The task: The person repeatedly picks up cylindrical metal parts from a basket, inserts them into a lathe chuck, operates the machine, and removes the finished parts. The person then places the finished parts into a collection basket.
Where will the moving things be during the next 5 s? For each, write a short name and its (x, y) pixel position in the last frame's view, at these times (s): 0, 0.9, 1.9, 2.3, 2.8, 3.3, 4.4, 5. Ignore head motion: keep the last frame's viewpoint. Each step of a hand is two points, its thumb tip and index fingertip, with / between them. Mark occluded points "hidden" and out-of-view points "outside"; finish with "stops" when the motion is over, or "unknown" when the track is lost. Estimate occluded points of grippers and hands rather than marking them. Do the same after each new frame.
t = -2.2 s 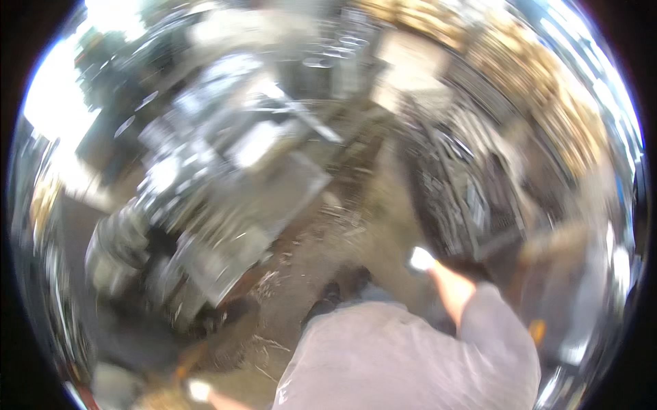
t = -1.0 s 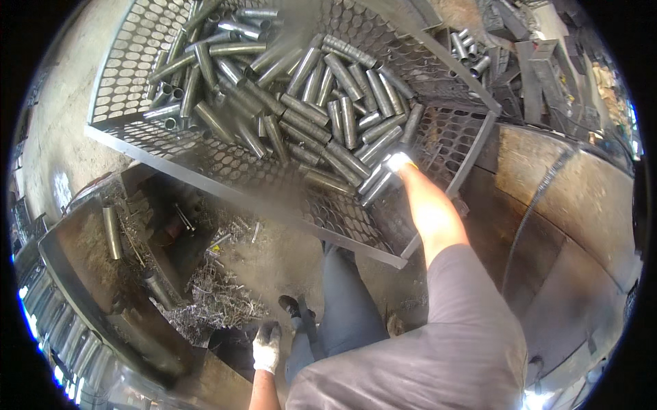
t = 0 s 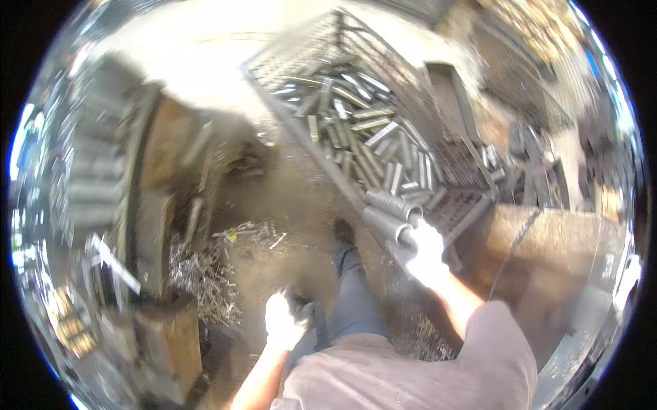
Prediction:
steel tube: (392, 206) (142, 409) (133, 397) (133, 397) (133, 397) (121, 406) (105, 340) (104, 338)
steel tube: (388, 225) (139, 401) (138, 390) stops
steel tube: hidden (101, 358) (101, 358) (101, 358) (96, 307) (95, 382) (95, 382) (67, 329)
left hand: (309, 306)/(293, 286) (152, 395)/(147, 394) (165, 395)/(158, 391) (123, 372)/(107, 374) (109, 355)/(97, 352) outside/(118, 399) outside outside
right hand: (391, 241)/(398, 238) (142, 404)/(135, 402) (117, 362)/(114, 357) (95, 346)/(90, 338) (100, 296)/(101, 286) (96, 385)/(91, 376) (106, 345)/(105, 335) (77, 308)/(69, 299)

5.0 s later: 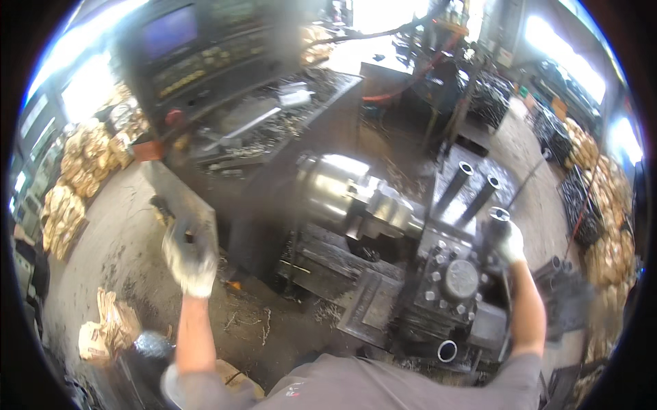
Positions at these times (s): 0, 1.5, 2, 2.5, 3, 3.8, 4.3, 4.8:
steel tube: (496, 225) outside hidden hidden hidden hidden hidden hidden
left hand: (193, 231)/(182, 219) outside outside unknown
right hand: (484, 236)/(491, 225) outside unknown

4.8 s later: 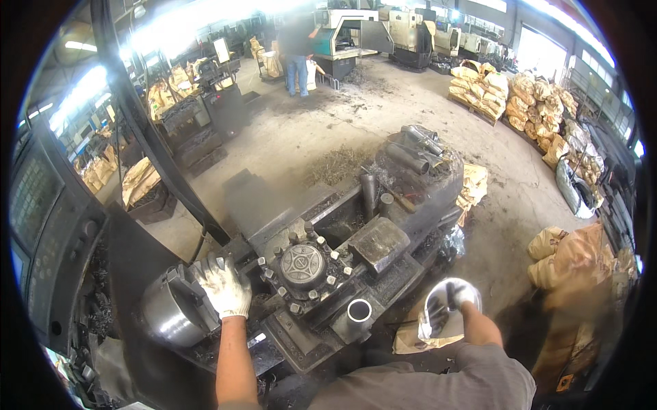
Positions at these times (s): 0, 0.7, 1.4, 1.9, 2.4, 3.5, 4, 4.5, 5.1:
steel tube: (352, 321) (262, 267) (245, 262) (229, 274) (229, 274) hidden hidden hidden hidden
left hand: (241, 277)/(228, 258) (248, 325)/(235, 311) outside outside (123, 321)/(96, 308) outside outside (460, 408)/(459, 402) (556, 358)/(561, 349)
right hand: (448, 289)/(451, 289) (313, 247)/(292, 231) (271, 257)/(266, 250) (237, 259)/(213, 240) (361, 307)/(345, 305) outside outside outside outside

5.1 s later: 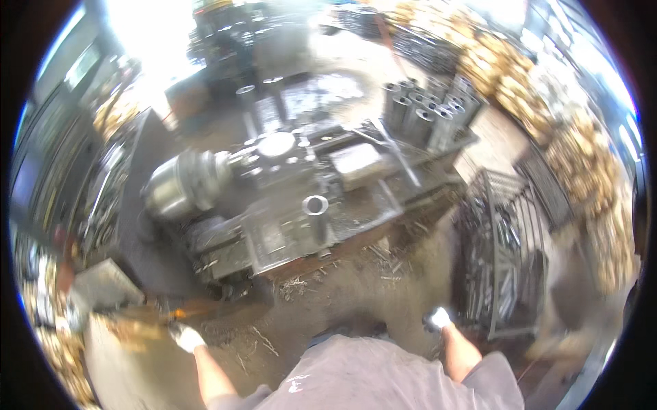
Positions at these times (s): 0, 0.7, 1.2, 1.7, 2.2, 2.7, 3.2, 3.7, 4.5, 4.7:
steel tube: hidden hidden hidden (510, 284) (526, 271) (468, 232) (281, 266) (275, 233) (282, 223) (278, 227)
steel tube: hidden hidden hidden (506, 280) (519, 272) (479, 237) (347, 84) (265, 112) (254, 108) (254, 108)
left hand: (176, 322)/(168, 322) (362, 278)/(361, 283) (494, 244)/(501, 237) (495, 248)/(497, 245) (500, 252)/(502, 239) (455, 262)/(454, 240) (306, 269)/(293, 253) (289, 235)/(280, 224) (287, 227)/(271, 214) (288, 232)/(271, 214)
right hand: (423, 318)/(423, 323) (466, 308)/(466, 306) (512, 276)/(513, 276) (503, 285)/(502, 288) (521, 274)/(520, 272) (492, 244)/(495, 232) (374, 69)/(374, 59) (259, 106)/(264, 102) (243, 89)/(249, 81) (244, 135)/(243, 126)

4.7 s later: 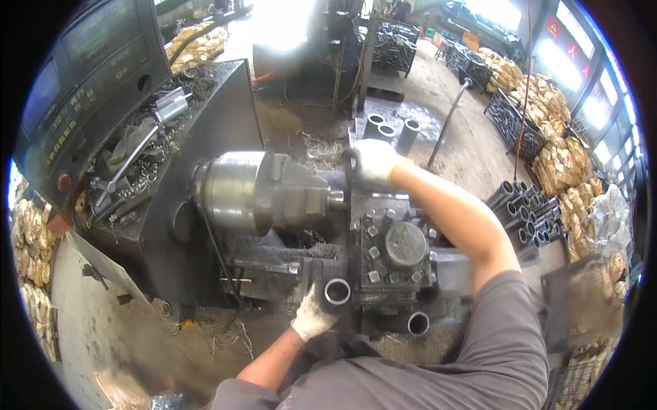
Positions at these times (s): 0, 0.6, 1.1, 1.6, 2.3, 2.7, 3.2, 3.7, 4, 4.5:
steel tube: (337, 199) (346, 200) (385, 207) (385, 207) (385, 207) (368, 203) (467, 182) (424, 392) outside outside
steel tube: (334, 294) (329, 298) (308, 284) (358, 197) (328, 191) (334, 199) (334, 199) (334, 199) (334, 199) hidden
left hand: (345, 308)/(334, 278) (327, 209)/(330, 185) (336, 293)/(326, 269) (271, 281)/(272, 276) (167, 329)/(179, 336) (169, 330)/(172, 329) (101, 154)/(86, 138) (360, 398)/(340, 356) (309, 397)/(302, 392) outside
right hand: (348, 174)/(348, 158) (369, 215)/(361, 214) (385, 184)/(385, 165) (392, 208)/(394, 197) (330, 207)/(318, 186) (390, 209)/(391, 204) (459, 185)/(468, 178) (408, 386)/(397, 374) outside/(314, 395) outside

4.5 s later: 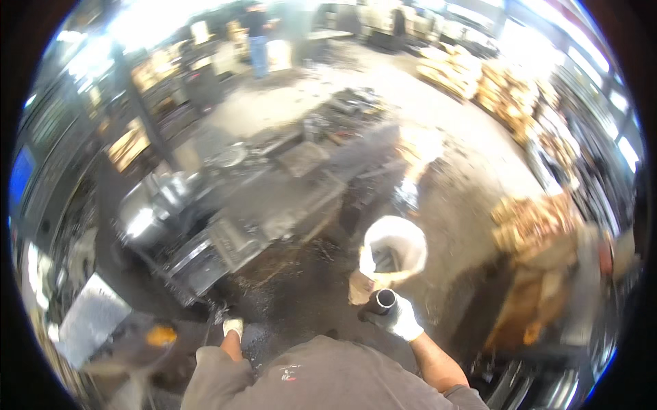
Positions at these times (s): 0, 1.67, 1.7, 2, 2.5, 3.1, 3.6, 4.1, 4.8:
steel tube: (377, 305) (258, 195) (258, 195) (258, 195) (258, 195) (258, 195) (191, 152) (185, 179) (181, 178)
steel tube: hidden hidden hidden (208, 175) (229, 108) hidden hidden hidden hidden
left hand: (239, 318)/(238, 319) (195, 198)/(187, 180) (192, 194)/(185, 178) (196, 194)/(190, 178) (194, 209)/(180, 182) (138, 218)/(127, 190) (191, 272)/(191, 271) (176, 379)/(185, 377) (135, 305)/(120, 298)
right hand: (366, 317)/(371, 304) (202, 184)/(202, 179) (198, 191)/(199, 186) (221, 172)/(229, 172) (230, 123)/(229, 105) (302, 199)/(292, 176) (225, 141)/(219, 136) (195, 184)/(188, 181) (187, 123)/(176, 117)

